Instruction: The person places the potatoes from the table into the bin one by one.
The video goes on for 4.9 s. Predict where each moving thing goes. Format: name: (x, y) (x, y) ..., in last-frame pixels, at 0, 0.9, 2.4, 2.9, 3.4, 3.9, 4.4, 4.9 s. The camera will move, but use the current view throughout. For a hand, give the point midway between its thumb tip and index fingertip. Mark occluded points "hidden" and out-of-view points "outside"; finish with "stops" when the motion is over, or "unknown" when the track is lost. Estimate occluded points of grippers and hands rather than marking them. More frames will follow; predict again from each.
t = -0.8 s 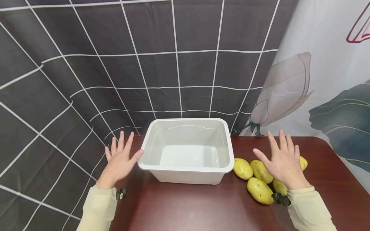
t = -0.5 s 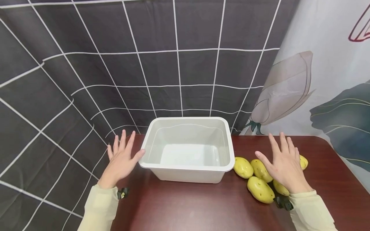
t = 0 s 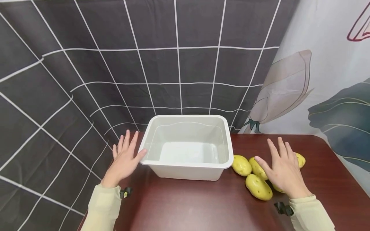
right hand: (267, 148) (267, 153) (261, 171) (260, 175) (259, 180) (260, 185) stops

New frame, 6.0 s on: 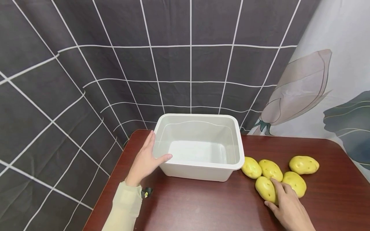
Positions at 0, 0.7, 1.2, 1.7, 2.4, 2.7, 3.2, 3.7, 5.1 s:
yellow potato: (267, 190) (266, 188) (265, 186) (266, 183) (266, 180) (267, 178) (268, 174) (270, 170) (267, 160)
right hand: (272, 192) (271, 191) (271, 188) (271, 186) (271, 182) (272, 179) (272, 176) (275, 171) (273, 161)

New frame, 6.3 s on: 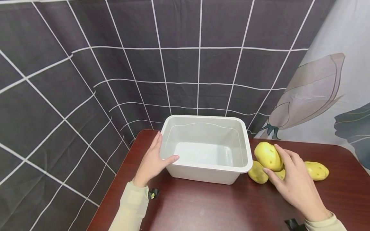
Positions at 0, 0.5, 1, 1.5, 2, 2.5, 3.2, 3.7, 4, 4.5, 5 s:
yellow potato: (269, 157) (265, 153) (259, 150) (256, 149) (253, 148) (250, 146) (243, 145) (238, 145) (235, 146) (230, 148) (230, 149)
right hand: (274, 159) (269, 154) (264, 150) (260, 150) (257, 149) (253, 148) (246, 147) (241, 147) (237, 147) (234, 149) (233, 151)

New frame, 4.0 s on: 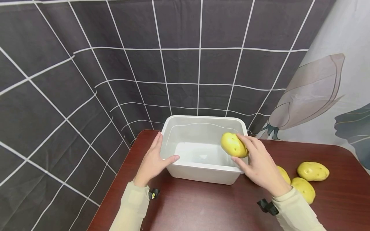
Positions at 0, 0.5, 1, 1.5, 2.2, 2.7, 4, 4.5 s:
yellow potato: (235, 146) (230, 147) (230, 149) (196, 155) stops
right hand: (238, 147) (234, 149) (234, 151) (236, 149) (250, 148) (258, 150) (278, 157) (285, 163)

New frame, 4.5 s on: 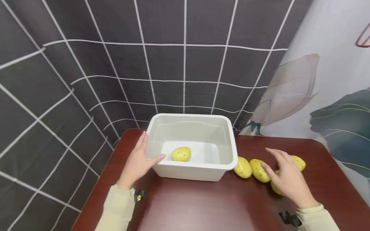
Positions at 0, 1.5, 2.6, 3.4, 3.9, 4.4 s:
yellow potato: (278, 185) (278, 185) (278, 185) (285, 179) stops
right hand: (267, 157) (279, 173) (283, 178) stops

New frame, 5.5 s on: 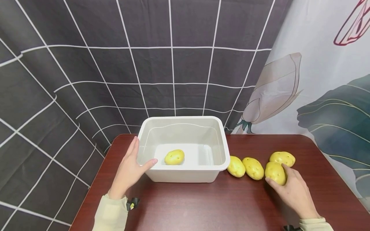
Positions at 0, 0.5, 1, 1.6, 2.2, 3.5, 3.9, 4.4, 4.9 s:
yellow potato: (275, 174) (275, 169) (272, 165) (269, 161) (265, 157) (255, 151) (251, 149) (246, 146) (241, 144)
right hand: (279, 172) (278, 168) (274, 163) (272, 160) (267, 155) (256, 150) (252, 148) (249, 145) (243, 143)

